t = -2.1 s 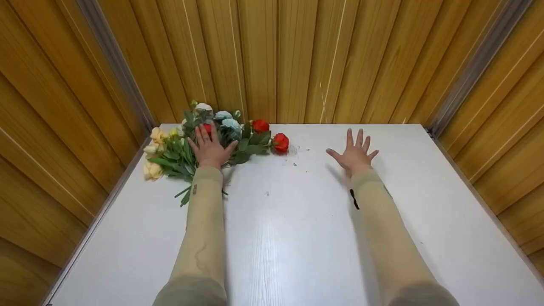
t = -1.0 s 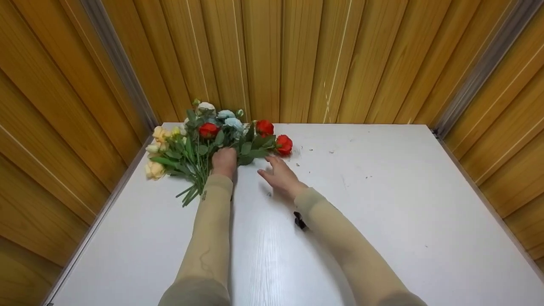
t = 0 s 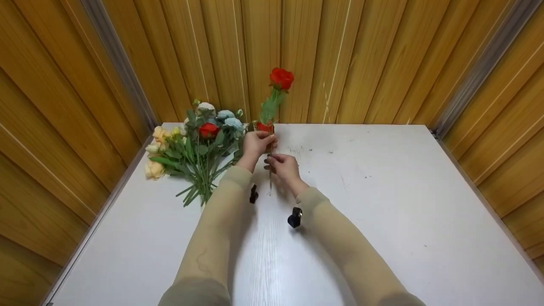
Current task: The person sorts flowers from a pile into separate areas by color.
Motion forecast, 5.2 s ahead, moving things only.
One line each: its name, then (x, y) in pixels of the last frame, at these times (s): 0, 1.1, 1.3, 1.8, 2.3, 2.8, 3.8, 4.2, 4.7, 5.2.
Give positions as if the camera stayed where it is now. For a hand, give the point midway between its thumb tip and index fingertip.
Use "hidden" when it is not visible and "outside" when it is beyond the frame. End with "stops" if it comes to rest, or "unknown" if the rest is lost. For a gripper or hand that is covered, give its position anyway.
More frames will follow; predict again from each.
red rose: (271, 115) (373, 128) (395, 135) (423, 146) (423, 154) (424, 156) (425, 148) stops
red rose: (208, 157) (211, 151) (211, 152) (211, 151) (217, 157) (224, 153) (286, 153) (291, 149) (338, 125) (392, 126)
left hand: (279, 139) (215, 161) (212, 165) (213, 164) (223, 162) (228, 156) (292, 160) (287, 159) (242, 159) (234, 165)
right hand: (272, 160) (379, 167) (401, 172) (430, 182) (445, 188) (446, 187) (299, 191) (304, 190) (346, 168) (396, 164)

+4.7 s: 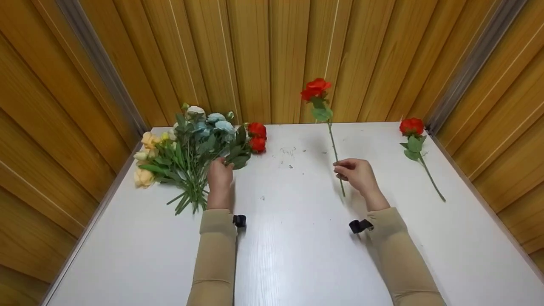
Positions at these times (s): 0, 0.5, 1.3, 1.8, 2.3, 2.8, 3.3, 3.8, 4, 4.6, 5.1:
red rose: (329, 128) (383, 127) (410, 150) (408, 154) (403, 146) stops
red rose: (230, 150) (230, 150) (231, 151) (235, 148) (242, 141) (259, 121) (262, 133) (277, 141) (278, 144) (303, 127) (354, 118)
left hand: (233, 163) (226, 169) (226, 170) (228, 166) (239, 160) (260, 137) (273, 143) (288, 152) (286, 153) (239, 161) (226, 170)
right hand: (339, 169) (390, 163) (431, 178) (430, 181) (420, 175) (363, 150) (303, 173) (294, 186) (296, 187) (319, 171) (365, 159)

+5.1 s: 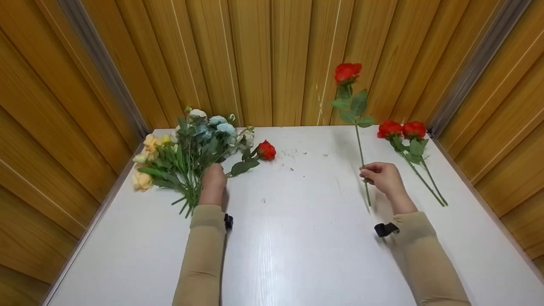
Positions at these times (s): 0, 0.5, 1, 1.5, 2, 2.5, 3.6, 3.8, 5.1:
red rose: (357, 131) (410, 138) (421, 152) (417, 160) (419, 152) stops
red rose: (235, 170) (236, 171) (238, 171) (246, 167) (255, 161) (269, 129) (282, 146) (285, 144) (397, 120)
left hand: (225, 176) (224, 179) (228, 180) (238, 174) (249, 166) (271, 146) (290, 159) (279, 158) (214, 176)
right hand: (367, 172) (427, 175) (453, 188) (443, 194) (423, 178) (359, 157) (293, 188) (296, 187) (400, 156)

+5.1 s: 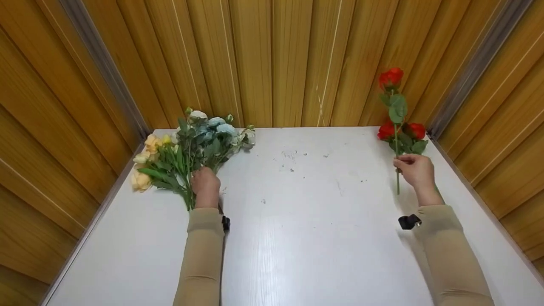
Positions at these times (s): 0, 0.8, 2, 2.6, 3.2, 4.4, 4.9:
red rose: (395, 129) (423, 147) stops
white multi-bloom flower stem: (226, 159) (230, 156) (240, 162) (262, 141) (287, 137) (353, 157) (354, 156)
left hand: (213, 179) (231, 179) (247, 171) (271, 160) (297, 163) (216, 180) (221, 187)
right hand: (399, 162) (447, 181) (407, 162) (315, 175) (297, 192) (368, 191) (373, 193)

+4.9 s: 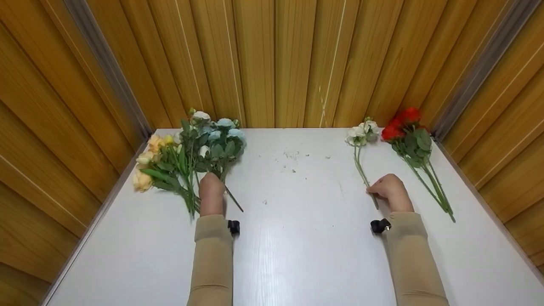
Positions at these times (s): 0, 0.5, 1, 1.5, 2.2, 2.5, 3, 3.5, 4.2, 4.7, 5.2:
light blue flower stem: (218, 155) (219, 154) (219, 141) (229, 131) (281, 142) (289, 149) (313, 153) (322, 164) stops
left hand: (224, 188) (223, 188) (224, 171) (243, 161) (295, 172) (295, 175) (236, 178) (226, 185) (234, 177) (232, 184) (229, 185)
right hand: (375, 195) (375, 193) (375, 184) (344, 171) (294, 194) (298, 197) (321, 193) (330, 201) stops

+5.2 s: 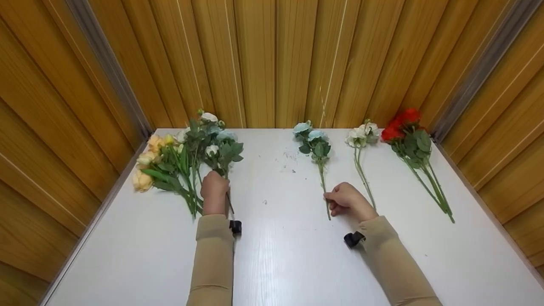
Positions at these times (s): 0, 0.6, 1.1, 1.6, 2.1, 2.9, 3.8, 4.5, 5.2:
white single rose: (222, 173) (238, 152) (287, 156) (301, 152) (351, 146) (380, 169) stops
light blue flower stem: (228, 164) (228, 164) (228, 164) (228, 164) (228, 164) (228, 164) (228, 167) (231, 154) (279, 137)
left hand: (230, 185) (251, 163) (299, 172) (288, 170) (238, 169) (228, 186) (232, 185) (240, 170) (291, 169)
right hand: (332, 202) (317, 193) (296, 197) (309, 190) (358, 178) (392, 204) (392, 197) (362, 177) (297, 194)

